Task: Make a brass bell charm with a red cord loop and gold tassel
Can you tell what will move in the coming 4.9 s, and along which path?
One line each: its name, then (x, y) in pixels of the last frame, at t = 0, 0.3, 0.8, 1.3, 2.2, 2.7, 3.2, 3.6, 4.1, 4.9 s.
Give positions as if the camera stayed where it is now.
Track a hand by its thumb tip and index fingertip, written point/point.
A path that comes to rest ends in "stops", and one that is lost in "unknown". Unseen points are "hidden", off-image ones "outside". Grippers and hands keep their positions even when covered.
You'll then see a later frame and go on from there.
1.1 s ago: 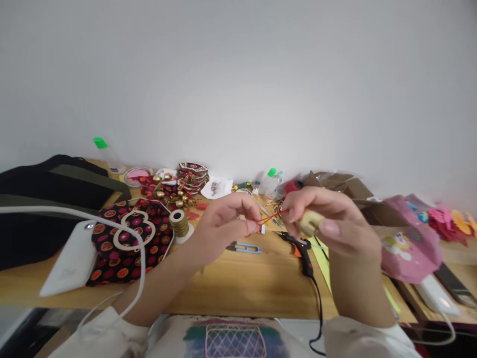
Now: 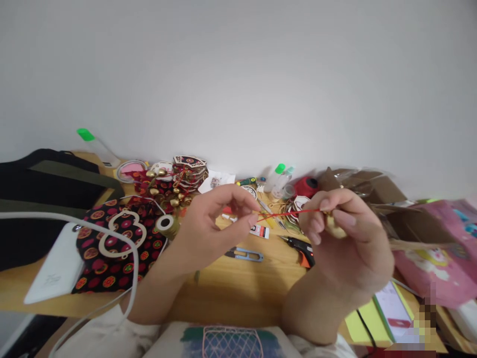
brass bell: (335, 225) (338, 225) (335, 225) (335, 224) (324, 198) (315, 201) (312, 204) (305, 199) (307, 200) (314, 209)
red cord loop: (287, 213) (291, 211) (283, 210) (278, 205) (272, 189) (268, 191) (267, 189) (267, 182) (267, 183) (272, 194)
left hand: (253, 216)/(257, 216) (249, 209)/(255, 210) (246, 202)/(249, 201) (242, 197)/(241, 194) (238, 184)/(232, 184) (237, 183)/(226, 180) (236, 183)/(229, 180) (237, 184)/(229, 179) (240, 188)/(230, 180) (244, 198)/(239, 189)
right hand: (333, 213)/(329, 213) (336, 214)/(335, 208) (331, 212)/(331, 211) (356, 201)/(324, 211) (335, 183)/(321, 190) (335, 178)/(311, 194) (334, 183)/(306, 191) (335, 183)/(304, 183) (330, 185)/(302, 183) (338, 190)/(317, 195)

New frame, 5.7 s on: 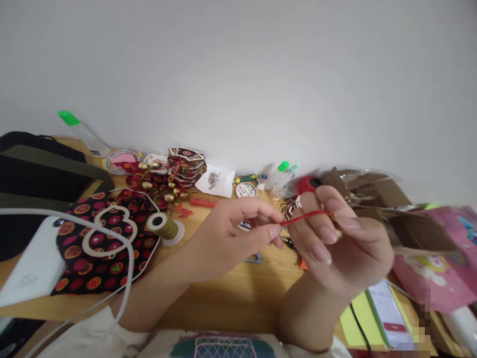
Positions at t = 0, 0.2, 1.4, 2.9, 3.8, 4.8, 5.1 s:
brass bell: (338, 232) (340, 227) (333, 196) (341, 211) (346, 212) (318, 236) (318, 235)
red cord loop: (307, 215) (308, 213) (302, 182) (292, 206) (295, 209) (283, 215) (280, 215)
left hand: (279, 227)/(287, 232) (279, 229)/(288, 231) (273, 214)/(272, 215) (276, 220)/(287, 220) (279, 220)/(283, 231) (276, 216)/(280, 235) (273, 216)/(279, 238)
right hand: (345, 215)/(345, 216) (344, 212)/(348, 213) (350, 198)/(337, 171) (364, 193)/(328, 204) (370, 191)/(334, 209) (285, 221)/(284, 214) (283, 217)/(284, 212)

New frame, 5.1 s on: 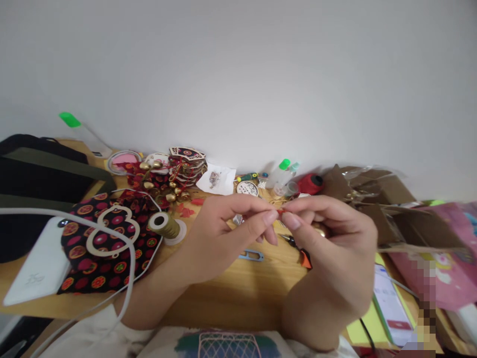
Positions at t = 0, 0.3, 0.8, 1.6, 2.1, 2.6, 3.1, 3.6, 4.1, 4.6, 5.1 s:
brass bell: (320, 233) (318, 237) (320, 234) (316, 239) (318, 240) (319, 243) (314, 246) (318, 246) stops
red cord loop: (281, 213) (276, 210) (280, 208) (274, 215) (269, 226) (272, 237) (272, 243) (280, 240) (277, 244) (273, 239) (271, 238)
left hand: (274, 215)/(280, 236) (271, 211)/(279, 230) (271, 216)/(284, 209) (263, 218)/(283, 214) (265, 221)/(280, 225) (266, 230)/(274, 233) (266, 233)/(268, 238) (268, 232)/(276, 240) (270, 232)/(279, 239) (269, 228)/(279, 237) (271, 227)/(277, 236)
right hand: (284, 215)/(285, 210) (282, 220)/(281, 219) (287, 216)/(285, 211) (285, 222)/(284, 223) (284, 226)/(286, 226) (286, 230)/(284, 236) (281, 233)/(277, 240) (284, 230)/(286, 235) (290, 228)/(290, 231) (286, 233)/(292, 235) (286, 233)/(287, 235)

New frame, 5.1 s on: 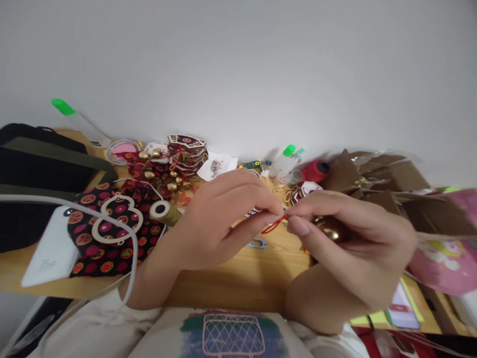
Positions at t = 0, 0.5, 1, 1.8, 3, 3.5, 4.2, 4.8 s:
brass bell: (328, 231) (328, 230) hidden hidden hidden hidden hidden (330, 198)
red cord loop: (274, 225) (278, 223) (274, 219) (284, 212) (287, 210) (302, 208) (308, 194) (290, 186)
left hand: (274, 214)/(280, 223) (276, 212)/(280, 221) (275, 208)/(275, 214) (275, 207)/(274, 213) (273, 205)/(272, 215) (272, 202)/(272, 213) (271, 193)/(269, 196) (264, 187)/(259, 188)
right hand: (291, 220)/(292, 221) (293, 213)/(298, 221) (289, 214)/(289, 214) (301, 207)/(295, 212) (296, 208)/(294, 210) (313, 196)/(311, 198) (317, 194)/(316, 190) (329, 194)/(342, 172)

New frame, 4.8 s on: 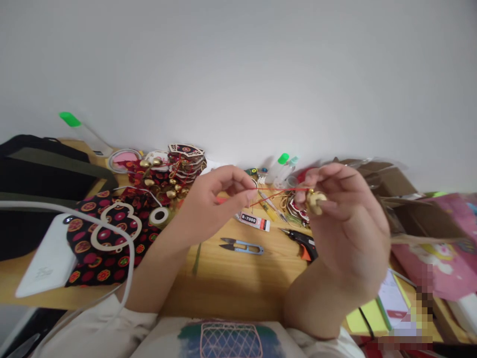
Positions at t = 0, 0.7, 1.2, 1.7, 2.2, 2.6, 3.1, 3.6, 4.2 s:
brass bell: (315, 202) (300, 191) (278, 206) (262, 185) (259, 177) (240, 193) (218, 213) (197, 231) hidden
red cord loop: (280, 192) (263, 188) (252, 209) hidden hidden hidden hidden hidden (217, 236)
gold thread tassel bundle: (197, 260) (197, 260) (197, 260) (197, 260) (197, 260) (197, 260) (196, 274) (211, 283) (237, 245)
left hand: (257, 193)/(252, 194) (242, 183)/(248, 175) (269, 215)/(281, 194) (255, 197)/(270, 189) (260, 187)/(265, 184) (252, 206)/(252, 203) (205, 218)/(216, 213) (194, 236)/(207, 228) (221, 221)/(223, 223)
right hand: (315, 199)/(323, 179) (311, 193)/(303, 171) (287, 216)/(281, 181) (283, 196)/(284, 186) (263, 162)/(257, 170) (252, 184)/(250, 193) (203, 233)/(207, 233) (214, 231)/(214, 231) (237, 224)/(240, 225)

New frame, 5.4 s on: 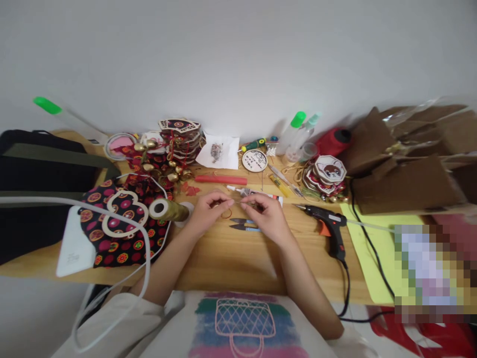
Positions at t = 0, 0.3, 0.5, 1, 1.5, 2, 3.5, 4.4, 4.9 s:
brass bell: hidden (215, 196) (213, 190) (219, 169) hidden hidden hidden hidden hidden
red cord loop: (227, 213) (225, 198) (226, 195) (231, 182) (250, 137) hidden hidden hidden hidden
gold thread tassel bundle: (241, 204) (244, 198) (250, 202) (260, 219) hidden hidden hidden hidden hidden
left hand: (234, 201)/(231, 204) (216, 198)/(227, 188) (212, 204)/(227, 183) (235, 196)/(268, 176) unknown
right hand: (242, 206)/(240, 204) (249, 200)/(247, 200) (251, 198)/(248, 199) (255, 199)/(250, 198) (285, 176)/(273, 172) (365, 129)/(330, 130) unknown

